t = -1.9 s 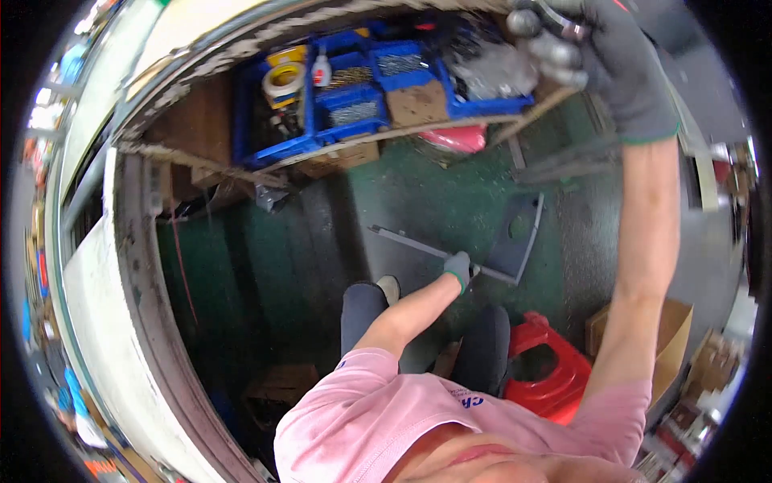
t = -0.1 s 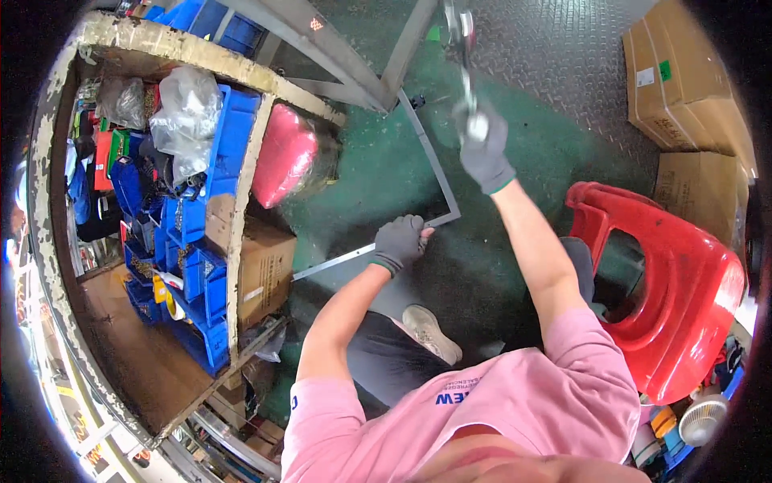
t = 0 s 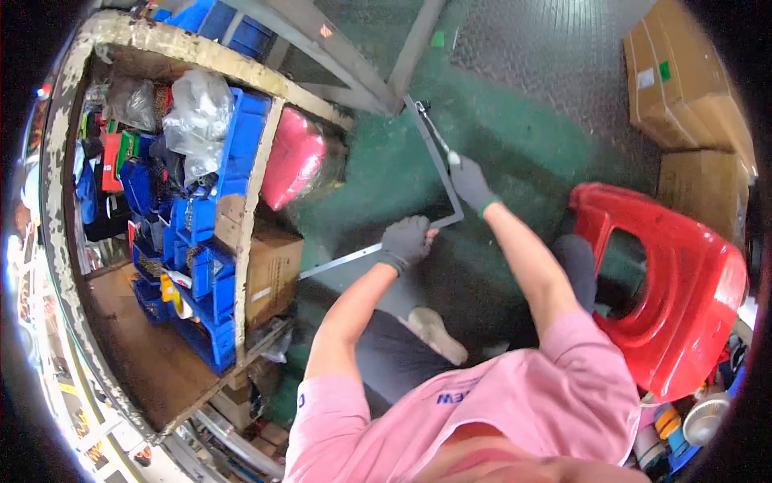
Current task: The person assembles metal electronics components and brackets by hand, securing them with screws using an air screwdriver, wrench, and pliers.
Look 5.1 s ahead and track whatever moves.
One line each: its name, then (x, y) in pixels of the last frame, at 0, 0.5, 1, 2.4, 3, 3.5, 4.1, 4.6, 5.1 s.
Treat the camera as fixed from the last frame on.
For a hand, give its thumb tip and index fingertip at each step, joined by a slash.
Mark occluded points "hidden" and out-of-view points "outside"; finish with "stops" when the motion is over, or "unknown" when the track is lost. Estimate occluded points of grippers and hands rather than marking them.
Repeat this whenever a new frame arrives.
gray L-shaped metal panel with round hole: (444, 221) (441, 223) (440, 216) (437, 222) (435, 220) (433, 220) (451, 221) (404, 258) (418, 269)
silver open-end wrench: (438, 136) (452, 142) (445, 151) (436, 133) (432, 152) (437, 154) (464, 132) (512, 176) (504, 192)
black plastic cable gland: (425, 105) hidden hidden hidden hidden hidden hidden (482, 191) (497, 208)
left hand: (433, 231)/(419, 229) (431, 235)/(417, 232) (422, 234)/(407, 232) (425, 233)/(410, 231) (422, 233)/(407, 232) (391, 233)/(382, 225) (351, 283)/(338, 275) (407, 290)/(411, 272) (337, 322)/(339, 323)
right hand: (450, 156)/(449, 155) (460, 152)/(462, 163) (452, 171)/(453, 184) (450, 151)/(449, 144) (446, 163)/(443, 166) (428, 178)/(444, 174) (472, 163)/(483, 169) (511, 187)/(512, 194) (513, 214)/(513, 212)

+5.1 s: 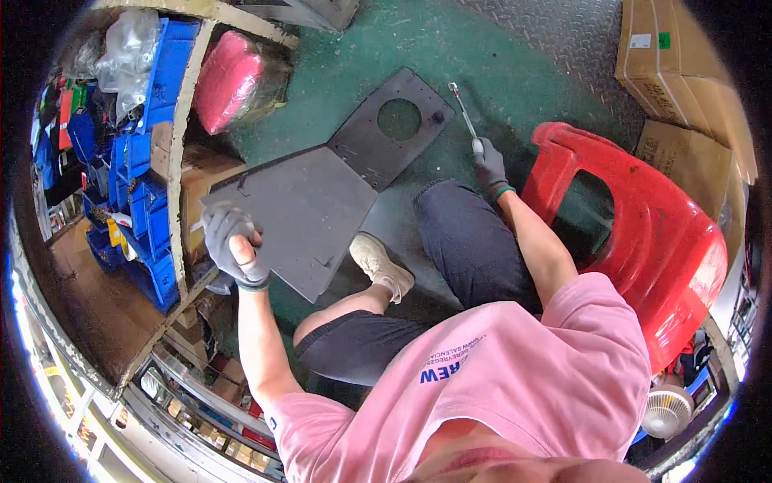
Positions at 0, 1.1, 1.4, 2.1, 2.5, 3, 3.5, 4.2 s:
gray L-shaped metal panel with round hole: (338, 181) (334, 182) (336, 180) (330, 189) (333, 192) (345, 198) (367, 125) (365, 101)
silver open-end wrench: (467, 118) (427, 90) (441, 122) (440, 17) (448, 87) (432, 80) (410, 2) (415, 70)
black plastic cable gland: (438, 117) (404, 90) (410, 86) (395, 95) (409, 94) (413, 89) (384, 18) (323, 17)
left hand: (238, 238)/(252, 241) (254, 231)/(264, 237) (247, 233)/(267, 237) (250, 237)/(269, 245) (259, 234)/(272, 241) (256, 296)/(247, 285) (350, 254)/(361, 256) (284, 27)/(311, 30)
right hand: (475, 143)/(475, 140) (438, 111)/(439, 115) (449, 134)/(450, 141) (441, 59)/(438, 70) (447, 111)/(449, 120) (423, 105)/(428, 110) (397, 31)/(400, 34) (409, 96)/(410, 103)

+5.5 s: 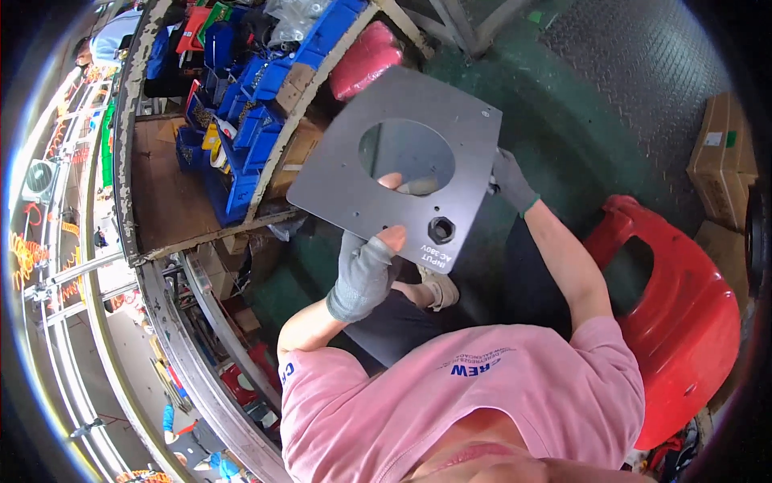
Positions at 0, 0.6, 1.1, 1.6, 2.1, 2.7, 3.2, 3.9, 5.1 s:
gray L-shaped metal panel with round hole: (404, 109) (454, 143) (458, 153) (454, 153) (455, 159) (458, 155) (448, 148) (425, 87) (452, 66)
silver open-end wrench: hidden (529, 110) (506, 150) (494, 177) (494, 182) (516, 163) (533, 168) (592, 141) (520, 171)
black plastic cable gland: (442, 229) (451, 131) (472, 132) (470, 143) (471, 145) (473, 147) (468, 150) (507, 156) (513, 140)
left hand: (397, 230)/(394, 181) (425, 112)/(435, 106) (459, 108)/(455, 109) (450, 75)/(439, 84) (446, 78)/(442, 84) (444, 79)/(446, 84) (457, 82)/(469, 99) (468, 106)/(465, 84) (487, 102)/(487, 106)
right hand: (488, 143)/(478, 158) (528, 141)/(521, 143) (519, 185)/(519, 167) (501, 213)/(499, 202) (502, 215)/(496, 212) (514, 195)/(500, 212) (534, 201)/(518, 211) (584, 181)/(561, 186) (526, 188)/(522, 195)

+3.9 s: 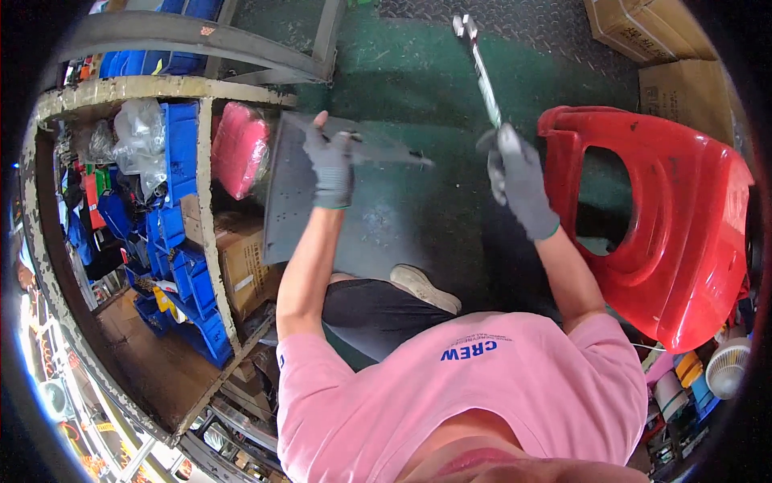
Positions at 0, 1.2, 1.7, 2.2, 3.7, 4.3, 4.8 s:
gray L-shaped metal panel with round hole: (296, 145) (311, 104) (313, 105) (305, 106) stops
silver open-end wrench: (485, 85) (439, 153) (439, 148) (452, 112) (442, 157) (436, 110) (442, 110)
black plastic cable gland: (415, 155) (412, 132) (416, 138) (409, 133) hidden hidden hidden
left hand: (346, 134)/(331, 113) (364, 113)/(367, 117) (366, 113)/(372, 117) (363, 115)/(370, 121) (362, 112)/(371, 118) (354, 107)/(364, 115) (353, 110)/(360, 116)
right hand: (502, 133)/(482, 154) (455, 165)/(456, 174) (457, 166)/(456, 175) (460, 147)/(460, 161) (449, 175)/(457, 183) (451, 138)/(453, 163) (453, 145)/(460, 164)

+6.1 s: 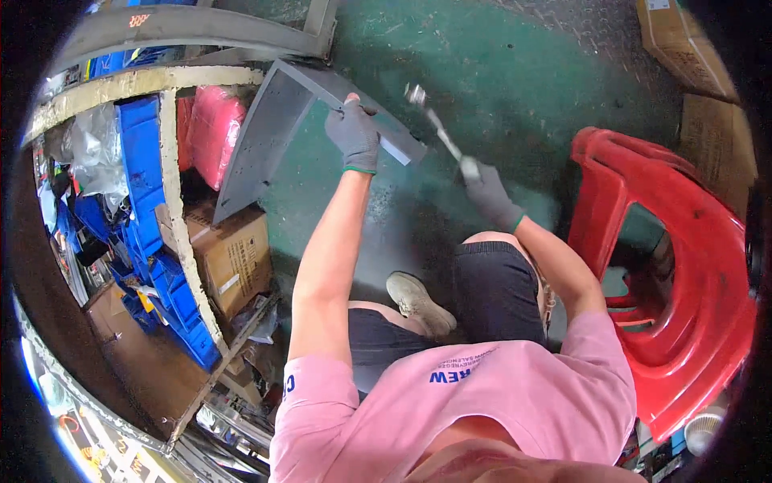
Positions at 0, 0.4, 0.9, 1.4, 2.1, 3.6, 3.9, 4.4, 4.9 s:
gray L-shaped metal panel with round hole: (287, 88) (291, 88) (287, 87) (288, 86) (288, 92) (257, 209) (263, 190) (356, 111) (333, 171)
silver open-end wrench: (445, 136) (450, 116) (496, 110) (469, 134) (447, 166) (427, 132) (433, 121) (449, 87) (409, 121)
left hand: (355, 95)/(364, 105) (354, 97)/(368, 111) (352, 95)/(363, 105) (355, 96)/(364, 108) (347, 100)/(358, 103) (222, 295)/(232, 277) (222, 278)/(230, 255) (444, 140)/(443, 145) (423, 204)/(442, 197)
right hand: (467, 165)/(464, 176) (466, 153)/(463, 164) (494, 145)/(476, 149) (465, 158)/(461, 174) (458, 186)/(464, 196) (431, 151)/(434, 182) (437, 141)/(439, 175) (465, 126)/(464, 164) (430, 179)/(418, 181)

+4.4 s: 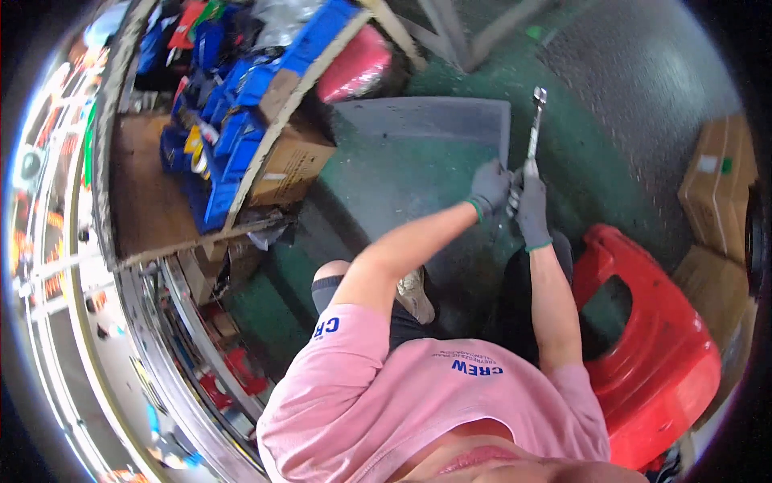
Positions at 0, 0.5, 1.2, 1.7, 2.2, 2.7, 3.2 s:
gray L-shaped metal panel with round hole: (464, 118) (445, 137) (471, 136) (483, 131) (456, 133) (358, 149) outside
silver open-end wrench: (534, 135) (506, 138) (214, 186) hidden hidden hidden hidden
left hand: (508, 171)/(504, 175) (490, 183)/(497, 192) (232, 198)/(241, 201) (234, 196)/(246, 197) (435, 206)/(437, 197) (373, 247)/(371, 241) (287, 297)/(300, 292)
right hand: (530, 162)/(517, 185) (498, 177)/(488, 176) (512, 181)/(527, 169) (512, 180)/(524, 182) (496, 169)/(504, 174) (434, 49)/(412, 79) unknown

